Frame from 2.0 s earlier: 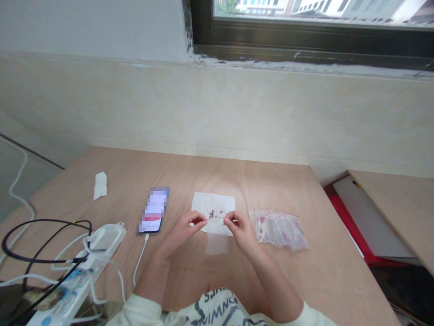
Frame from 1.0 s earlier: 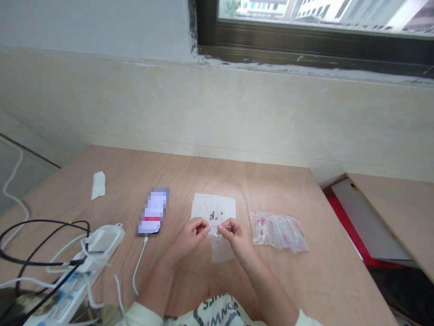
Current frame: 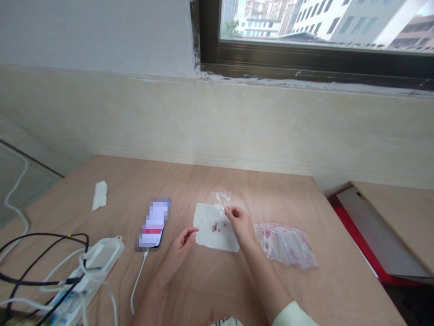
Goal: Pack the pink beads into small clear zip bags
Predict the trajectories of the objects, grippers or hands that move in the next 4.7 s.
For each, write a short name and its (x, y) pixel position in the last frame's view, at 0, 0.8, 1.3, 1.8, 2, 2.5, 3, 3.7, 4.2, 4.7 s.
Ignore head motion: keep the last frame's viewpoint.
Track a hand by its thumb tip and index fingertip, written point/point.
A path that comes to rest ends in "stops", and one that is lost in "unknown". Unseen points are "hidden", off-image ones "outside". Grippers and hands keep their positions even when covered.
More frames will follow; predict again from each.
small clear zip bag: (222, 202) (223, 193) stops
small clear zip bag: (304, 250) (297, 250) (279, 239) (228, 252) (226, 244) (206, 255) (212, 243) (199, 236) (200, 235) (202, 230)
left hand: (197, 233)/(199, 231) (199, 239)/(202, 238) (207, 237)/(209, 230) (216, 254)/(217, 255) (216, 255)/(213, 258) (204, 249)/(196, 258) (203, 241)/(205, 236) (189, 236)/(188, 236) (189, 232)/(186, 231) (195, 225)/(193, 223)
right hand: (226, 209)/(226, 212) (305, 247)/(305, 246) (285, 235)/(279, 231) (232, 239)/(231, 236) (231, 241)/(234, 240) (214, 251)/(218, 265) (217, 238)/(214, 238) (209, 239)/(211, 243) (211, 236)/(213, 241) (211, 235)/(214, 240)

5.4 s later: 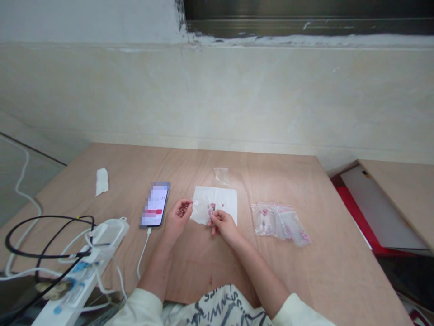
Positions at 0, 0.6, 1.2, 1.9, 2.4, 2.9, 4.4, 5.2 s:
small clear zip bag: (201, 213) (212, 224) (210, 228) (215, 222) (218, 220) (218, 232) (221, 176) (221, 176)
small clear zip bag: hidden hidden hidden hidden hidden hidden (283, 228) (212, 231)
left hand: (194, 206)/(193, 203) (198, 212)/(200, 210) (200, 216)/(202, 218) (208, 213)/(207, 216) (211, 212)/(212, 216) (204, 221)/(206, 223) (201, 225)/(205, 218) (213, 233)/(210, 237)
right hand: (210, 214)/(213, 218) (221, 211)/(217, 207) (219, 215)/(219, 218) (217, 212)/(218, 215) (218, 211)/(222, 214) (218, 218)/(221, 224) (275, 226)/(270, 223) (211, 227)/(214, 239)

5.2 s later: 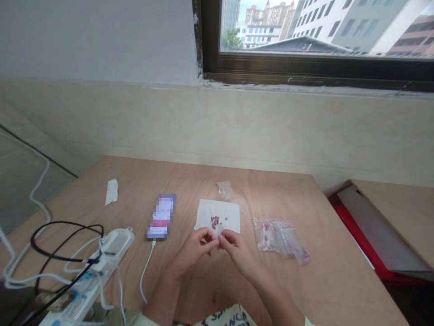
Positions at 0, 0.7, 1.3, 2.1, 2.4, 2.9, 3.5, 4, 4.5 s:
small clear zip bag: (218, 239) (216, 238) (210, 233) (203, 226) (204, 224) (208, 223) (211, 222) (209, 224) (219, 230)
left hand: (220, 241)/(217, 246) (213, 237)/(213, 242) (201, 228)/(203, 233) (194, 224)/(194, 227) (195, 221)/(193, 224) (200, 217)/(197, 220) (205, 215)/(202, 218) (202, 221)/(200, 222) (210, 224)/(212, 226)
right hand: (218, 236)/(221, 248) (218, 233)/(218, 236) (213, 224)/(213, 226) (214, 226)/(216, 231) (215, 225)/(217, 231) (217, 224)/(219, 230) (219, 224)/(220, 228) (220, 225)/(220, 224) (226, 225)/(226, 226)

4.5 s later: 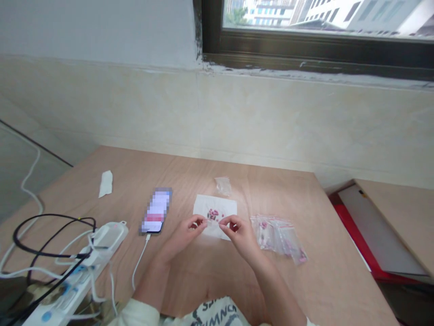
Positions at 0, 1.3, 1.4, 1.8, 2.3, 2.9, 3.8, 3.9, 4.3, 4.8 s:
small clear zip bag: (214, 229) (220, 244) (219, 243) (226, 190) (223, 183) stops
small clear zip bag: hidden hidden hidden hidden (285, 232) (252, 231) (213, 238) (212, 239) (208, 232) (202, 236)
left hand: (205, 223)/(207, 224) (212, 227)/(212, 232) (211, 224)/(211, 229) (199, 209)/(202, 208) (192, 211)/(195, 212) (206, 229)/(211, 223) (215, 231)/(212, 240) (213, 228)/(209, 238) (207, 234)/(201, 242) (193, 228)/(197, 233)
right hand: (222, 224)/(221, 225) (218, 225)/(221, 230) (218, 223)/(220, 227) (227, 196)/(229, 201) (278, 224)/(287, 220) (263, 234)/(258, 232) (217, 227)/(217, 234) (219, 228)/(219, 235) (211, 237)/(210, 239) (210, 231)/(210, 227)

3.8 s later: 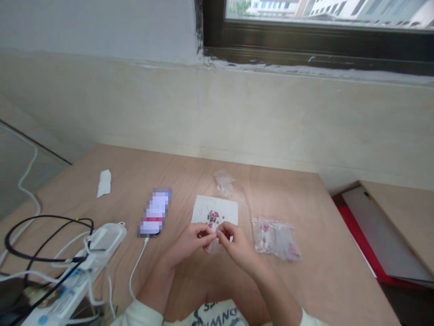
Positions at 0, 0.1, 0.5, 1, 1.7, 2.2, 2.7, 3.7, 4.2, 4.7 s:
small clear zip bag: (214, 243) (213, 244) (208, 236) (202, 240) (197, 222) (200, 223) (201, 220) (203, 220) stops
left hand: (216, 235)/(212, 245) (213, 233)/(209, 242) (207, 239)/(201, 247) (193, 231)/(197, 236) (188, 221)/(191, 223) (189, 221)/(190, 223) (194, 215)/(194, 217) (194, 213)/(193, 217) (206, 221)/(201, 216) (207, 219)/(203, 220)
right hand: (217, 231)/(217, 238) (219, 232)/(220, 239) (211, 241)/(210, 243) (210, 235)/(210, 231) (208, 225)/(210, 228) (209, 226)/(212, 230) (211, 225)/(213, 229) stops

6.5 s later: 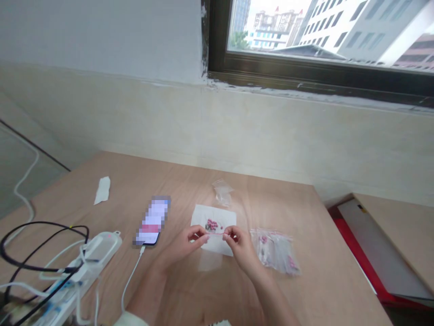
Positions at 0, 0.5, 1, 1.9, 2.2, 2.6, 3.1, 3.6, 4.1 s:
small clear zip bag: (212, 251) (218, 241) (219, 237) (224, 192) (223, 192) (222, 194) stops
small clear zip bag: hidden hidden hidden hidden hidden (285, 252) (285, 252) (284, 257) (294, 257)
left hand: (207, 237)/(208, 241) (215, 226)/(212, 234) (217, 223)/(216, 230) (196, 218)/(198, 222) (196, 217)/(198, 222) (196, 219)/(197, 224) (189, 222)/(192, 225) (190, 232)/(193, 235) (195, 229)/(198, 230)
right hand: (223, 234)/(225, 238) (220, 225)/(223, 230) (220, 221)/(221, 226) (225, 182)/(227, 183) (229, 183)/(229, 182) (233, 192)/(235, 190) (258, 213)/(267, 209) (287, 248)/(284, 246) (302, 247)/(299, 247)

